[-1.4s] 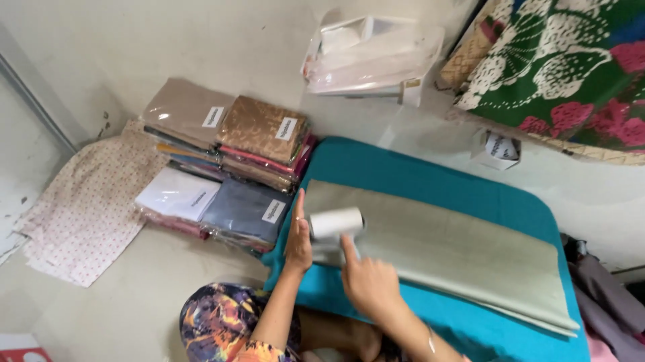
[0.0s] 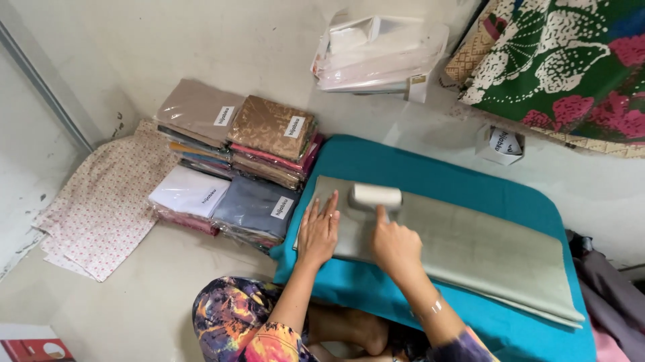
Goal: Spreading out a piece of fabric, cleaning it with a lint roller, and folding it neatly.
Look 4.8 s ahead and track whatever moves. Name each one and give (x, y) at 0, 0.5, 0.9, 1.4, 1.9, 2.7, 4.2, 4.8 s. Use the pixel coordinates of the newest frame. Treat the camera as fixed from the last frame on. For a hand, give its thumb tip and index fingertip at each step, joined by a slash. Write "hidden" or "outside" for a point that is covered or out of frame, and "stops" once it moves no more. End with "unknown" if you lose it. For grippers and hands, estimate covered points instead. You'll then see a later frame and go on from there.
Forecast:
white lint roller with gray handle: (376, 199) (441, 205) (477, 263) (523, 290) (552, 253) outside outside outside
sage green fabric: (448, 246) (448, 246) (448, 246) (448, 246) (448, 246) (448, 246) (453, 294) (428, 264)
left hand: (339, 214)/(335, 192) (357, 235)/(336, 199) (360, 238)/(335, 197) (359, 241)/(335, 200) (356, 242)/(331, 200) (358, 244)/(335, 203) (307, 164)/(307, 169) (439, 275)/(437, 247)
right hand: (380, 232)/(385, 207) (440, 241)/(450, 215) (480, 305)/(494, 273) (520, 332)/(539, 301) (523, 314)/(543, 289) outside (637, 280)/(625, 281) (559, 317)/(575, 317)

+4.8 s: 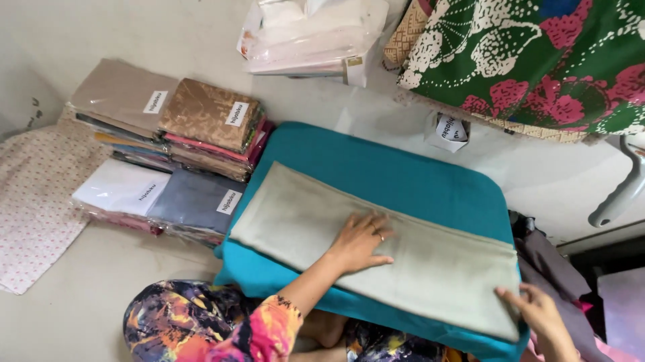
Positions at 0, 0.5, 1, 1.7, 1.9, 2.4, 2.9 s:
sage green fabric: (381, 251) (369, 237) (330, 220) (315, 225) (320, 228) (324, 224) (320, 221)
left hand: (390, 261)/(389, 233) (385, 219)/(401, 206) (287, 196)/(299, 194) (289, 206)/(307, 189) (298, 206)/(316, 193) (274, 193)/(271, 182) (269, 196)/(259, 177)
right hand: (501, 293)/(516, 291) (459, 243)/(453, 223) (376, 262)/(365, 237) (339, 209)/(341, 163) (324, 207)/(314, 162) (358, 207)/(374, 206) (366, 207)/(378, 207)

